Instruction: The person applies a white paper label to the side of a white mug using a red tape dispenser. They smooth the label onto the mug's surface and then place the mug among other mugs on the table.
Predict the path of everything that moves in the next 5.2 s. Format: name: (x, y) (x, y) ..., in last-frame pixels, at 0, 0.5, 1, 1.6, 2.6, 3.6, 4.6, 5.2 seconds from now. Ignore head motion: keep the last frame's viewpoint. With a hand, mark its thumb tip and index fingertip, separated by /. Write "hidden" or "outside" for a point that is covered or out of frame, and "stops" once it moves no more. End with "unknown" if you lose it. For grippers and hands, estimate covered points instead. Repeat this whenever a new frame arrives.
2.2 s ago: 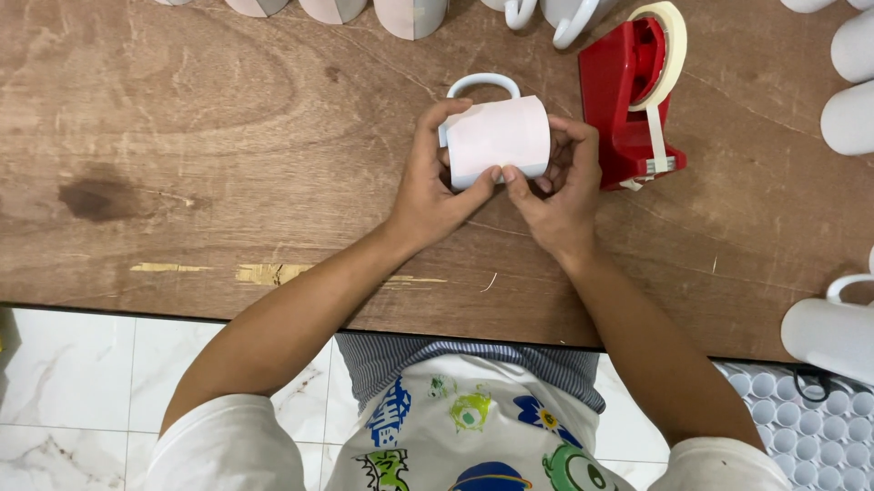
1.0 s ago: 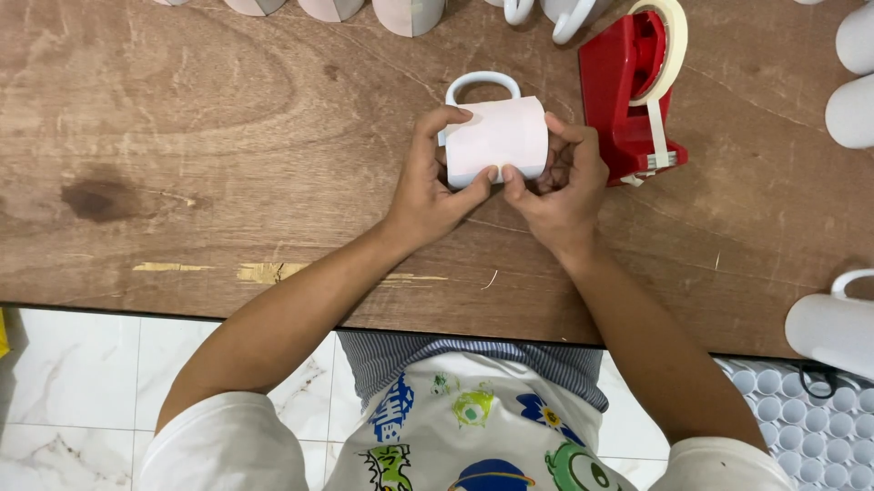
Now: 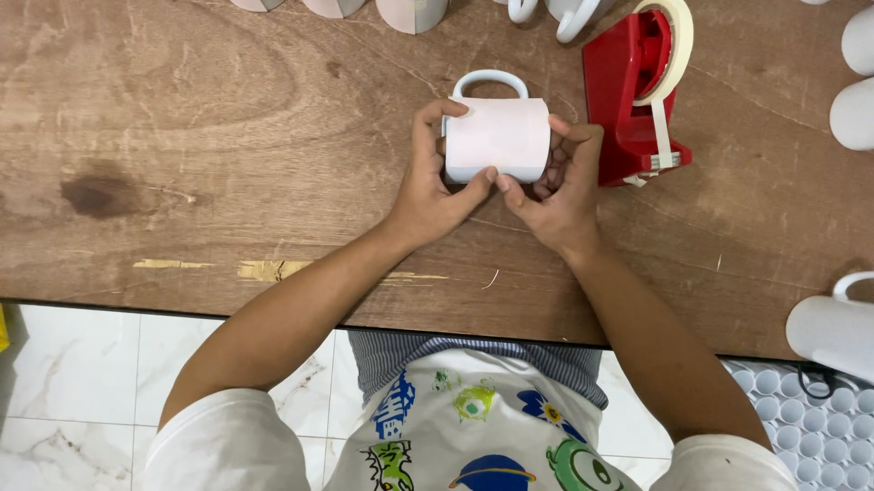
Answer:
white mug with taped label: (496, 136) (496, 137) (496, 139) (492, 138) (507, 138) (512, 152) stops
left hand: (490, 169)/(461, 113) (485, 165)/(456, 120) (491, 166)/(457, 111) (490, 166)/(456, 108) (491, 198)/(497, 189) (492, 199)/(488, 161) (493, 206)/(490, 171) (493, 203)/(516, 168)
right hand: (500, 175)/(553, 122) (495, 177)/(552, 129) (494, 181)/(549, 131) (491, 183)/(549, 132) (608, 162)/(586, 77) (548, 158)/(577, 90) (511, 175)/(582, 84) (513, 175)/(580, 87)

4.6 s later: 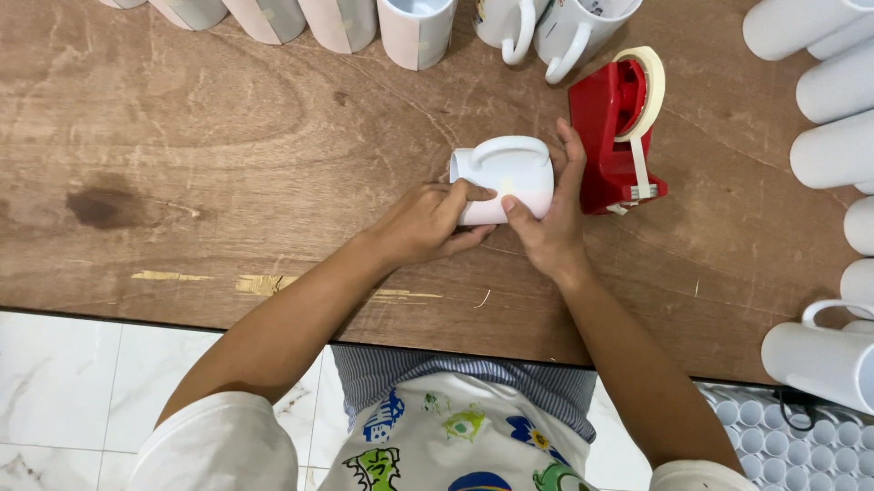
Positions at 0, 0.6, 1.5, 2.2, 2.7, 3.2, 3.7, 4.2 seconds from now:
white mug with taped label: (503, 181) (503, 180) (504, 179) (503, 180) (504, 180) (491, 166) (509, 164) (499, 158)
left hand: (486, 228)/(484, 196) (486, 225)/(508, 193) (490, 222)/(505, 183) (490, 223)/(506, 187) (499, 221)/(511, 187) (484, 209)/(484, 152) (491, 223)/(470, 135) (487, 206)/(457, 133)
right hand: (503, 200)/(568, 120) (505, 200)/(566, 123) (506, 199)/(562, 120) (504, 201)/(566, 124) (505, 201)/(565, 123) (491, 207)/(575, 125) (566, 171)/(572, 140) (478, 214)/(540, 146)

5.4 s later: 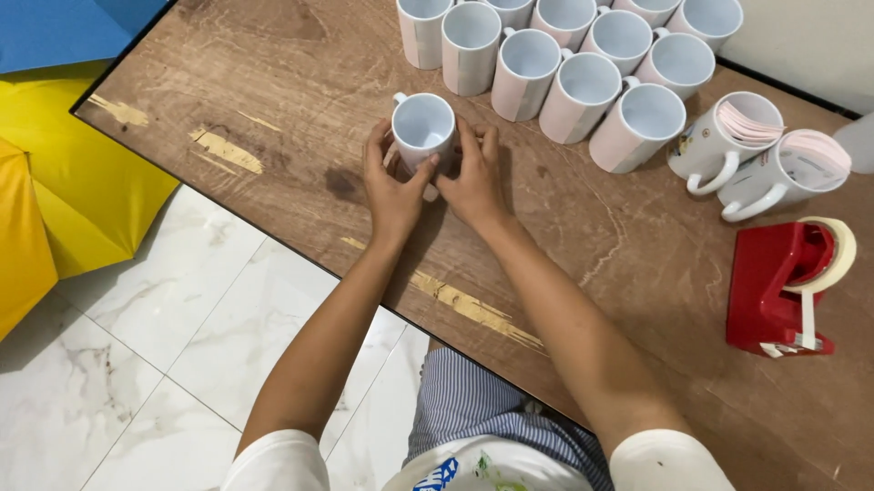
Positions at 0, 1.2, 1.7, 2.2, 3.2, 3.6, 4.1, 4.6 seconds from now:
white mug with taped label: (423, 132) (401, 62) (402, 74) stops
left hand: (441, 156)/(391, 120) (398, 81)/(371, 58) (407, 109)/(404, 129) (604, 199)/(594, 218) outside outside outside outside
right hand: (431, 167)/(458, 117) (405, 92)/(426, 72) (423, 130)/(447, 92) (583, 217)/(588, 188) outside outside outside outside

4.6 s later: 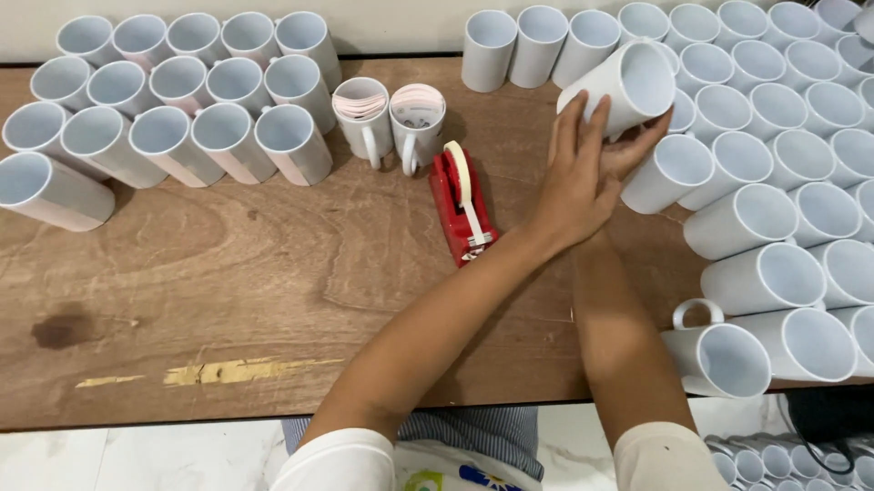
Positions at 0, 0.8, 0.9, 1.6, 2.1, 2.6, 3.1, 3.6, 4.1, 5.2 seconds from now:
plain white mug: (619, 89) (392, 267) (379, 259) (368, 258) (406, 240) (405, 247) (399, 240) (400, 237) (398, 233) (391, 229)
red tape dispenser: (463, 205) (463, 205) (463, 205) (463, 205) (462, 202) (519, 166) (540, 142) (534, 139) (515, 137) (515, 137)
left hand: (600, 174)/(606, 102) (334, 267)/(342, 280) (320, 259)/(345, 261) (354, 266)/(345, 249) (406, 248)/(387, 231) (405, 255)/(386, 242) (396, 249)/(375, 236) (396, 248)/(377, 235) (388, 242)/(369, 228) (365, 236)/(361, 213)
right hand: (664, 103)/(683, 93) (420, 271)/(405, 226) (375, 355)/(398, 239) (451, 280)/(494, 276) (449, 250)/(488, 217) (497, 207)/(541, 188) (520, 182)/(562, 166) (500, 177)/(572, 147) (370, 125)/(372, 121) (355, 75)/(349, 62)

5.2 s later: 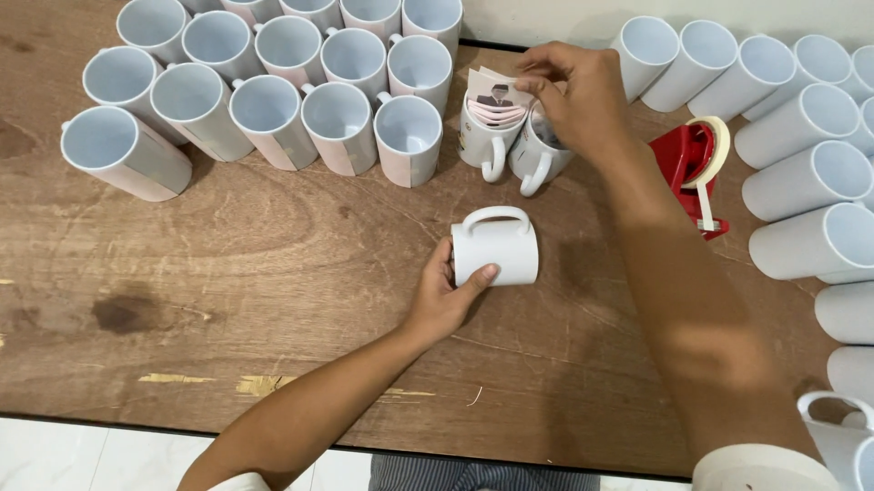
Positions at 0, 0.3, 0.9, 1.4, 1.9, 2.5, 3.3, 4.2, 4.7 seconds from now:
plain white mug: (494, 251) (495, 252) (488, 244) (499, 232) (504, 233) (504, 238) stops
pale pink paper label: (497, 90) (507, 92) (519, 209) (503, 244) (506, 240) (505, 246) stops
left hand: (492, 268)/(479, 236) (488, 264)/(482, 237) (479, 250)/(482, 228) (481, 244)/(484, 220) (493, 258)/(463, 241) (490, 277)/(485, 224) stops
right hand: (518, 82)/(515, 65) (506, 107)/(514, 71) (520, 239)/(510, 233) (496, 293)/(493, 264) (507, 267)/(519, 226) (509, 277)/(523, 230) stops

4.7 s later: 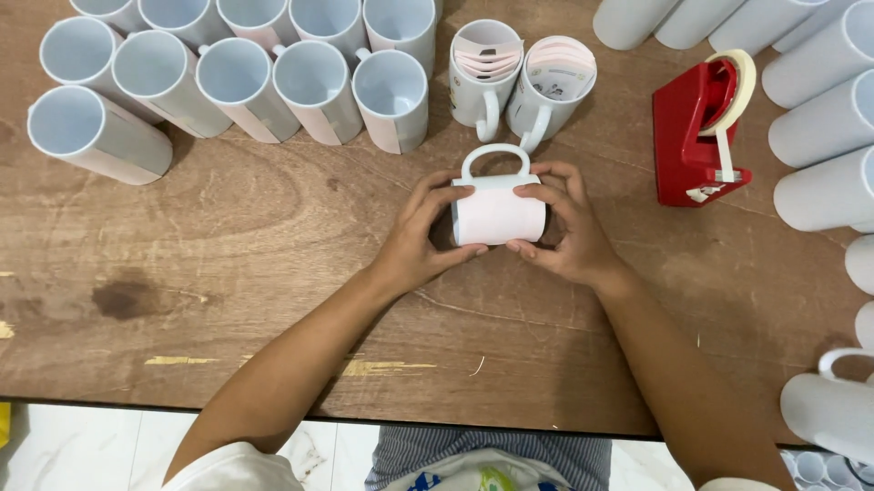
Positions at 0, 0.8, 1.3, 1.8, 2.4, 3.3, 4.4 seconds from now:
right hand: (507, 245)/(518, 189) (510, 245)/(521, 187) (510, 245)/(519, 187) (511, 245)/(520, 187) (511, 244)/(521, 188) (510, 244)/(522, 187) (564, 235)/(575, 193)

